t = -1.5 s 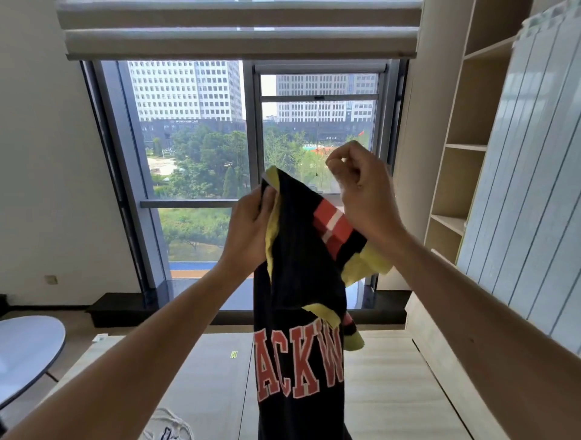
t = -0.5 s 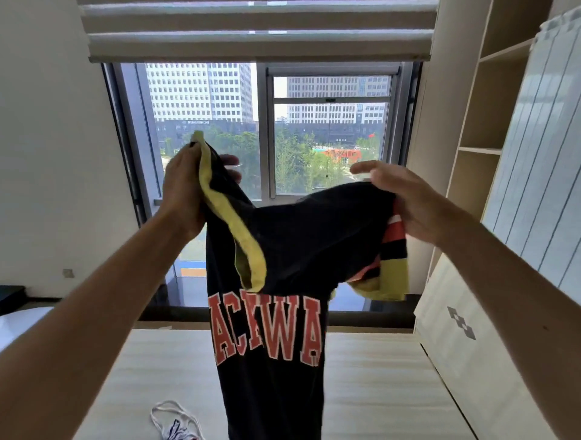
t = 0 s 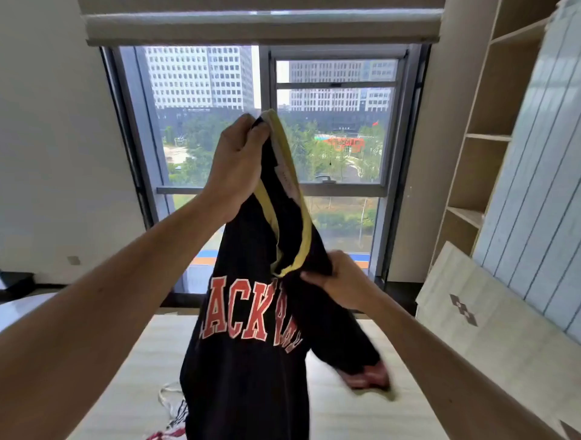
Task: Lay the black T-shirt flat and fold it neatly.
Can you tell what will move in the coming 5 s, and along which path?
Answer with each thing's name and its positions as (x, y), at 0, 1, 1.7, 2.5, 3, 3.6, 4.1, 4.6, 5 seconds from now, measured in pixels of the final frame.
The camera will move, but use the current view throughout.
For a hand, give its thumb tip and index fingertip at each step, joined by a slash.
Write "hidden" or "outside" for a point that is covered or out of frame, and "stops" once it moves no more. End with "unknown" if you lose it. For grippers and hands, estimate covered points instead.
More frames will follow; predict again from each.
black T-shirt with red lettering: (259, 318) (316, 369) (314, 425) outside outside outside (307, 431) stops
left hand: (263, 128)/(257, 147) (236, 270)/(224, 278) (260, 315)/(267, 320) outside/(294, 424) outside/(291, 434) outside stops
right hand: (307, 279)/(303, 275) (413, 266)/(411, 272) (378, 315)/(369, 316) (327, 439)/(334, 420) outside/(367, 433) (395, 410)/(414, 410) (382, 383)/(386, 383) (339, 383)/(342, 377) (317, 409)/(324, 392)

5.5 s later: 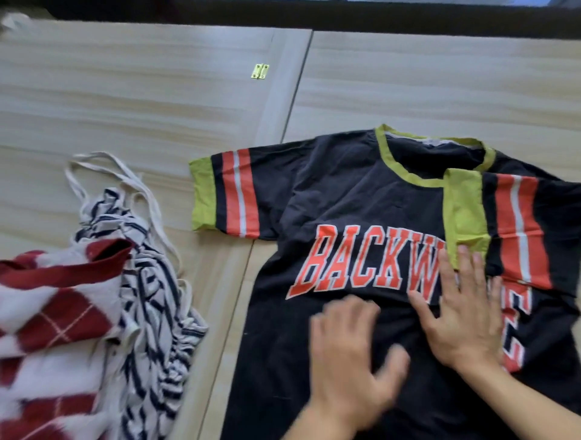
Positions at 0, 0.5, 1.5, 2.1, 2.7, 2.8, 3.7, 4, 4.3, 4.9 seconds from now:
black T-shirt with red lettering: (395, 304) (392, 300) (410, 302) (412, 308) (413, 309) (412, 311) (407, 412) (432, 437) outside outside
left hand: (401, 350)/(375, 307) (213, 198)/(188, 194) (382, 253)/(363, 204) (382, 251)/(363, 203) (383, 251)/(363, 203) (384, 247)/(362, 202) (385, 218)/(402, 207) (386, 202)/(385, 196) (394, 425)/(385, 384) outside
right hand: (415, 289)/(449, 252) (418, 289)/(452, 252) (461, 251)/(485, 208) (464, 202)/(504, 134) (477, 203)/(490, 164) (480, 201)/(485, 186) (560, 310)/(556, 291) outside outside outside

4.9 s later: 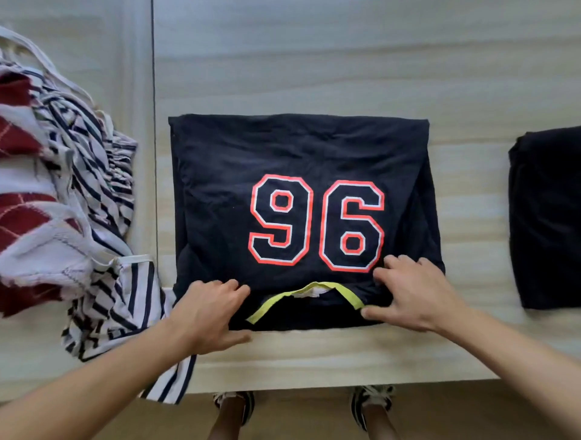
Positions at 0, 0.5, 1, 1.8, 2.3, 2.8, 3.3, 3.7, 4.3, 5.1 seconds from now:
black T-shirt with red lettering: (304, 218) (305, 221) (307, 224) (355, 228) (383, 253) (362, 290) (362, 291) (402, 288) outside outside
left hand: (254, 322)/(240, 299) (294, 318)/(283, 238) (274, 246)/(253, 203) (320, 137)/(312, 87) (295, 193)/(304, 185) (328, 301)/(325, 257) (291, 284)/(241, 251) (326, 275)/(313, 224) outside outside
right hand: (362, 298)/(382, 284) (360, 329)/(364, 281) (347, 223)/(358, 176) (388, 150)/(405, 93) (457, 221)/(451, 202) (355, 297)/(369, 268) (394, 284)/(444, 250) (399, 285)/(443, 258) outside (561, 242)/outside

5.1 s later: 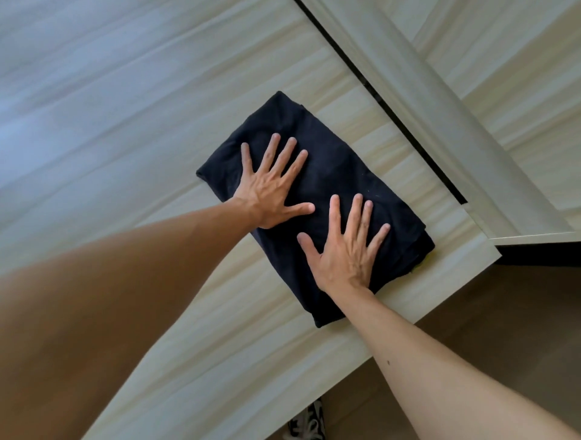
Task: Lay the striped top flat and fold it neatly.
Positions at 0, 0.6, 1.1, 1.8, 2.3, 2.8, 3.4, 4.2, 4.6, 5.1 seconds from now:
black T-shirt with red lettering: (316, 204) (84, 272) (84, 272) (84, 272) (84, 272) (84, 272) (84, 272) hidden hidden hidden
left hand: (314, 206)/(303, 151) outside outside outside outside outside unknown
right hand: (304, 232)/(340, 198) (60, 369)/(74, 299) outside outside outside unknown

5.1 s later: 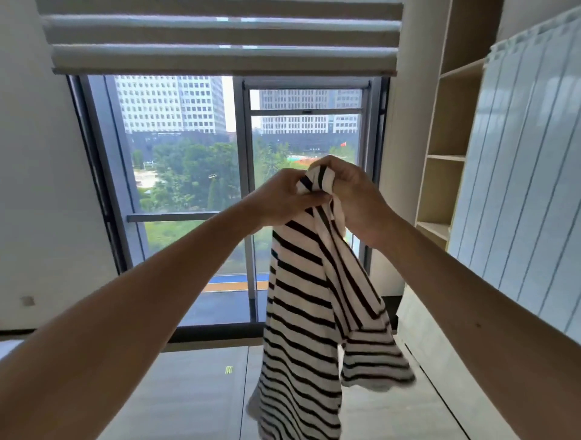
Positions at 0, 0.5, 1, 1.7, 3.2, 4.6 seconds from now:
black-and-white striped top: (309, 327) (283, 331) (293, 330) (266, 353) (276, 364) (265, 375)
left hand: (327, 197)/(324, 199) (304, 160)/(297, 181) (202, 198)/(177, 213) (202, 225)/(195, 233) (193, 218)/(181, 209) (140, 231)/(143, 243)
right hand: (315, 182)/(307, 178) (308, 266)/(303, 259) (343, 210)/(359, 216) (350, 218)/(373, 230) (336, 211)/(358, 213) (377, 240)/(386, 239)

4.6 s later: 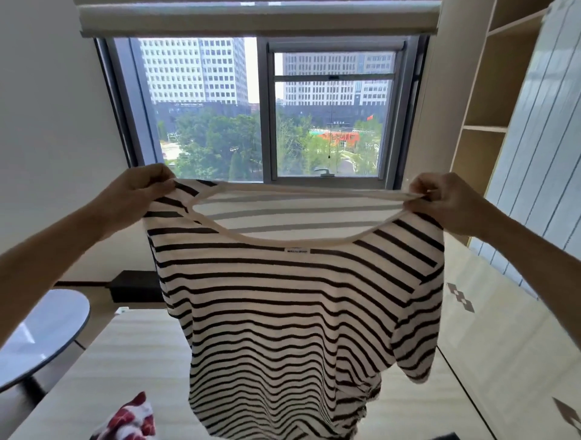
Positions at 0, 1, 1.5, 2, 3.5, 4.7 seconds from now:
black-and-white striped top: (286, 322) (275, 367) (284, 404) (289, 438) (300, 431) (297, 432)
left hand: (173, 181)/(176, 192) (205, 244)/(203, 255) (245, 326)/(245, 332) (279, 439)/(272, 420) outside/(285, 428) outside/(286, 425)
right hand: (404, 201)/(414, 201) (365, 239)/(364, 251) (340, 329)/(341, 337) (309, 433)/(315, 414) (358, 368)/(360, 358) (357, 382)/(359, 379)

